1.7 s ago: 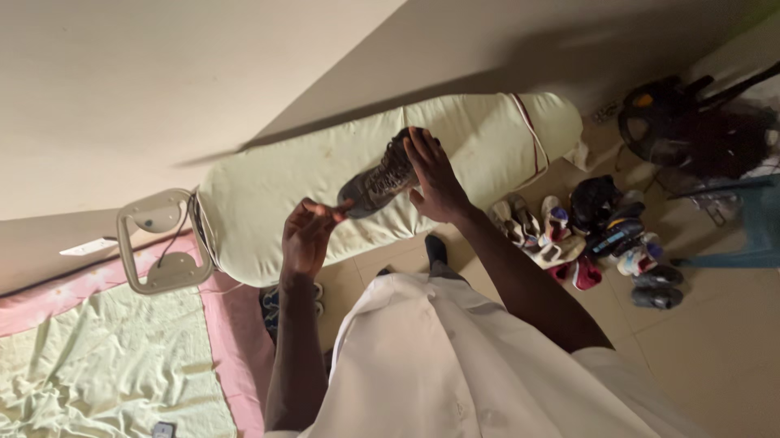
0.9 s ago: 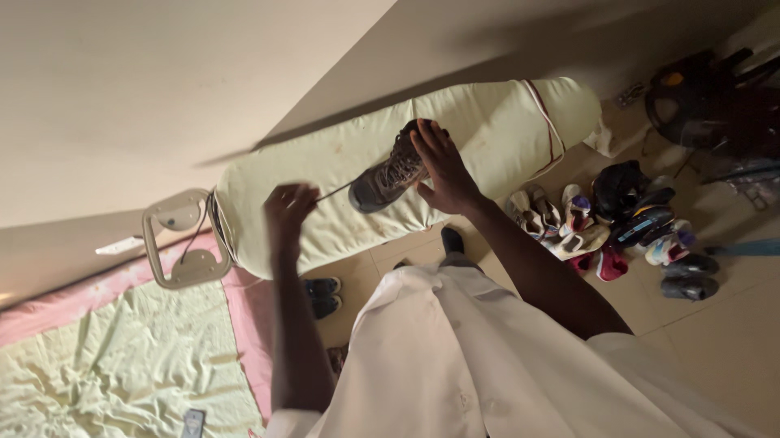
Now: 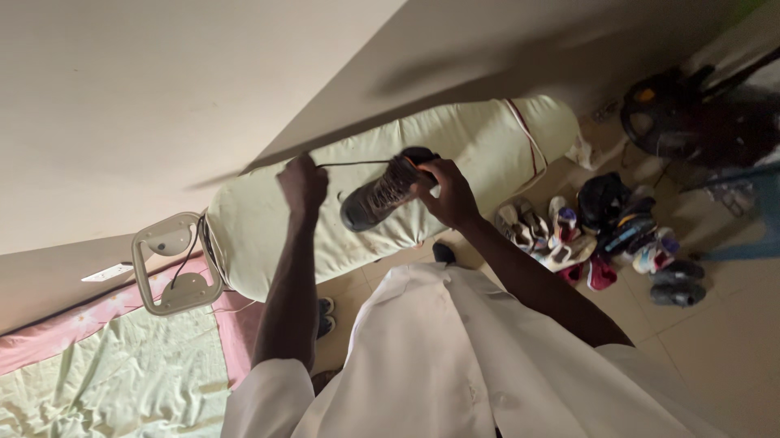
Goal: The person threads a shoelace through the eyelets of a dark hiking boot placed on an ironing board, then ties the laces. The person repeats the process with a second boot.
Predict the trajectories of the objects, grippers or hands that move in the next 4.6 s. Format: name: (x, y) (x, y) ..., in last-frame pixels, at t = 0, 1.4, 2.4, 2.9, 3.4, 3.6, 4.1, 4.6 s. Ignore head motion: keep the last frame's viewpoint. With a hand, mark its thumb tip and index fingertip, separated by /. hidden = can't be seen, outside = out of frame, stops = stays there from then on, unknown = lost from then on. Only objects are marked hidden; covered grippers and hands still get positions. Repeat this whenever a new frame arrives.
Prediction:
dark shoelace: (356, 163) (371, 187) (375, 194) (368, 196) (369, 193) (363, 191) stops
left hand: (316, 168)/(313, 169) (364, 162)/(363, 167) (359, 172)/(365, 169) (362, 178)/(363, 181) (356, 179)/(366, 178) (360, 184)/(362, 183) (346, 167)/(348, 170) (355, 169)/(354, 165)
right hand: (415, 188)/(422, 166) (398, 212)/(382, 187) (402, 200)/(390, 168) (398, 210)/(397, 167) (399, 213)/(398, 169) (398, 214)/(396, 170) (399, 212)/(398, 171) (401, 205)/(405, 166)

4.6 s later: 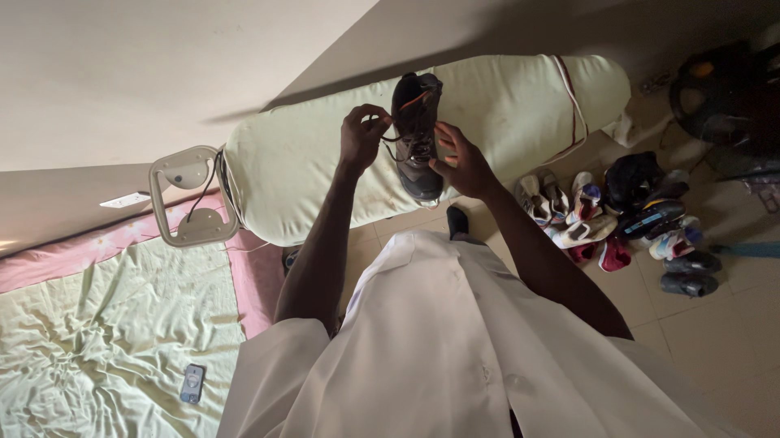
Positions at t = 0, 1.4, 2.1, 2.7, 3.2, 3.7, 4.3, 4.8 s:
dark hiking boot: (417, 136) (430, 140) (427, 133) (422, 134) (426, 133) (424, 145) (404, 142) (402, 142)
dark shoelace: (391, 139) (429, 149) (435, 137) (423, 106) (421, 115) (421, 115) (405, 130) (406, 126)
left hand: (386, 119)/(385, 115) (409, 121)/(404, 100) (391, 151)/(383, 145) (409, 151)/(400, 131) (406, 140)/(391, 121) (402, 105)/(388, 98) (388, 117)/(380, 126) (381, 114)/(381, 120)
right hand: (431, 163)/(440, 121) (446, 123)/(445, 132) (441, 116)/(441, 109) (437, 105)/(440, 97) (635, 274)/(589, 259) (626, 150)/(601, 145) (407, 129)/(404, 119) (411, 131)/(405, 112)

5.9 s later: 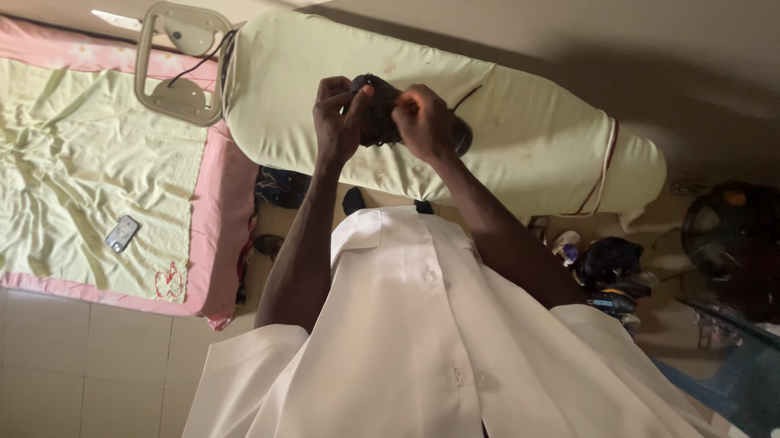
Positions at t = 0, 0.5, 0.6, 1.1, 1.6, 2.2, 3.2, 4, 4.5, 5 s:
dark hiking boot: (390, 118) (388, 117) (387, 116) (390, 111) (398, 121) (397, 118) (410, 117) (408, 112) (418, 119) (418, 114)
dark shoelace: (414, 109) (409, 102) (405, 102) (406, 95) (410, 91) (417, 92) (429, 89) (436, 100) (455, 101) (464, 94)
left hand: (371, 90)/(368, 90) (372, 90)/(369, 90) (375, 89)/(370, 87) (378, 80)/(373, 87) (393, 87)/(375, 91) (396, 80)/(376, 82) (393, 87)/(384, 79) (396, 85)/(386, 76) (398, 86)/(388, 78) (407, 76)/(389, 80)
right hand: (397, 108)/(403, 107) (405, 97)/(406, 96) (406, 96)/(406, 97) (415, 86)/(416, 87) (421, 94)/(422, 90) (433, 95)/(431, 102) (435, 93)/(447, 68) (417, 99)/(420, 77) (479, 92)/(483, 91) (393, 133)/(397, 126)

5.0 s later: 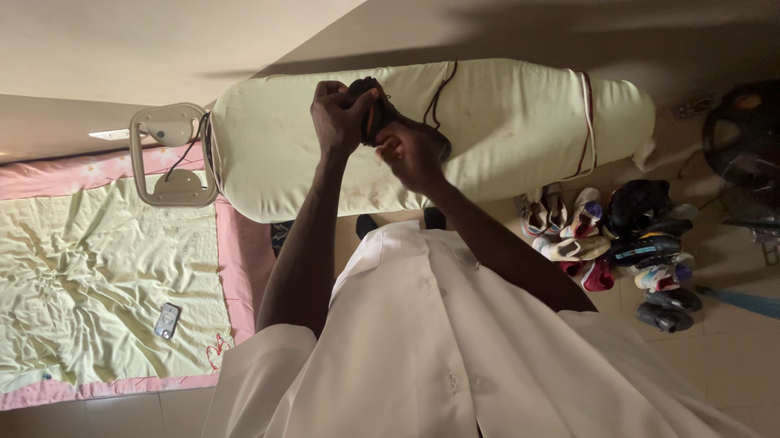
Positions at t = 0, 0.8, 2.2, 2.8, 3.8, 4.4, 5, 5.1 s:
dark hiking boot: (396, 124) (382, 119) (380, 120) (383, 115) (354, 90) (343, 85) (364, 96) (375, 103)
dark shoelace: (436, 97) (436, 97) (387, 132) (371, 135) (343, 104) (357, 113) (454, 69) (438, 77)
left hand: (375, 94)/(360, 103) (337, 137)/(338, 130) (355, 141)/(352, 123) (349, 129)/(339, 124) (322, 126)/(311, 130) (321, 130)/(309, 132) (330, 134)/(318, 134) (339, 133)/(327, 131)
right hand: (380, 150)/(381, 142) (433, 99)/(434, 90) (378, 144)/(375, 149) (373, 139)/(371, 143) (399, 95)/(392, 112) (391, 97)/(386, 97) (501, 47)/(501, 44) (482, 45)/(481, 44)

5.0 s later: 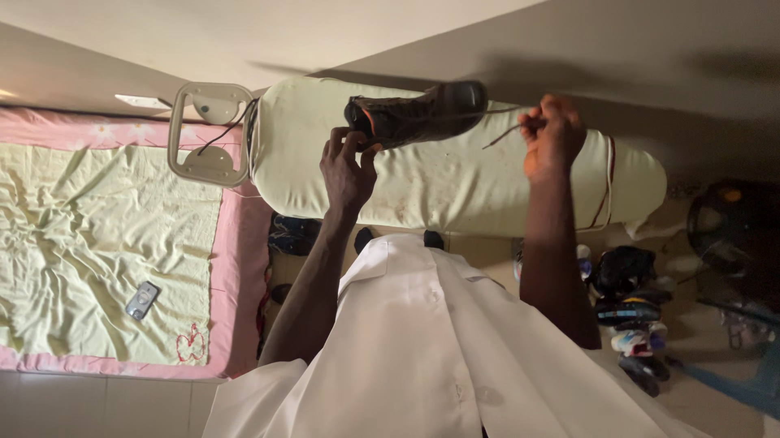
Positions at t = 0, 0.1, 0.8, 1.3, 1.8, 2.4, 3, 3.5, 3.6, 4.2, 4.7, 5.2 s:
dark hiking boot: (416, 117) (424, 125) (434, 136) (431, 137) (437, 132) (438, 129) (444, 131) stops
dark shoelace: (502, 111) (491, 114) (441, 123) (433, 132) (438, 123) (445, 120) (450, 120) (449, 111) (446, 109) (445, 103) (454, 115) (460, 111)
left hand: (375, 145)/(365, 143) (384, 146)/(375, 141) (415, 163)/(406, 149) (430, 135)/(414, 102) (422, 133)/(419, 105) (424, 137)/(417, 107) (425, 136)/(421, 106) stops
right hand: (547, 101)/(547, 99) (535, 95)/(533, 94) (433, 130)/(435, 121) (429, 135)/(434, 129) (430, 134)/(433, 123) (447, 118)/(447, 111) (452, 116)/(453, 118) (435, 130)/(435, 115) (435, 136)/(435, 119) (445, 138)/(446, 114) (466, 115)/(466, 105) (478, 108)/(480, 104)

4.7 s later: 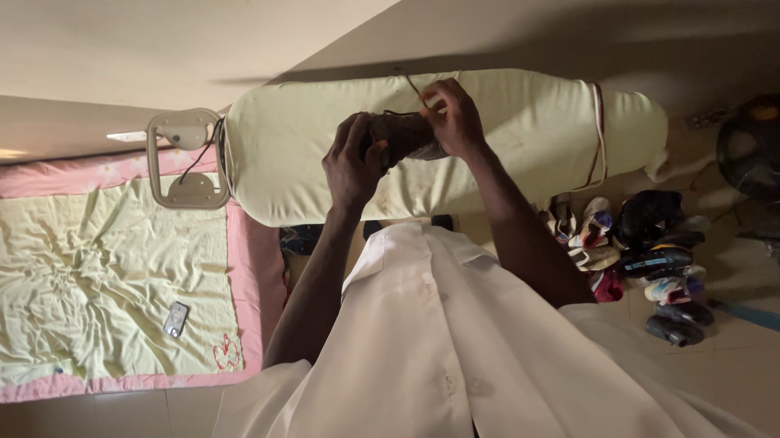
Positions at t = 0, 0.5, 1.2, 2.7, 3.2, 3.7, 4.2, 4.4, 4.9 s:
dark hiking boot: (402, 135) (397, 137) (400, 131) (415, 127) (416, 127) (413, 122) (405, 124) (400, 121) (394, 111)
dark shoelace: (408, 113) (418, 105) (446, 102) (399, 145) (405, 151) (399, 138) (408, 149) (388, 150) (397, 142)
left hand: (381, 142)/(369, 116) (382, 142)/(369, 115) (381, 136)/(363, 101) (392, 154)/(377, 131) (397, 152)/(383, 129) (396, 142)/(380, 137) (372, 137)/(361, 135) (370, 135)/(356, 133) (363, 131)/(351, 137)
right hand: (423, 109)/(420, 100) (438, 97)/(439, 92) (411, 153)/(407, 139) (402, 150)/(397, 157) (416, 142)/(414, 152) (407, 135)/(405, 150) (436, 124)/(435, 131) (400, 142)/(405, 137) (419, 129)/(418, 130)

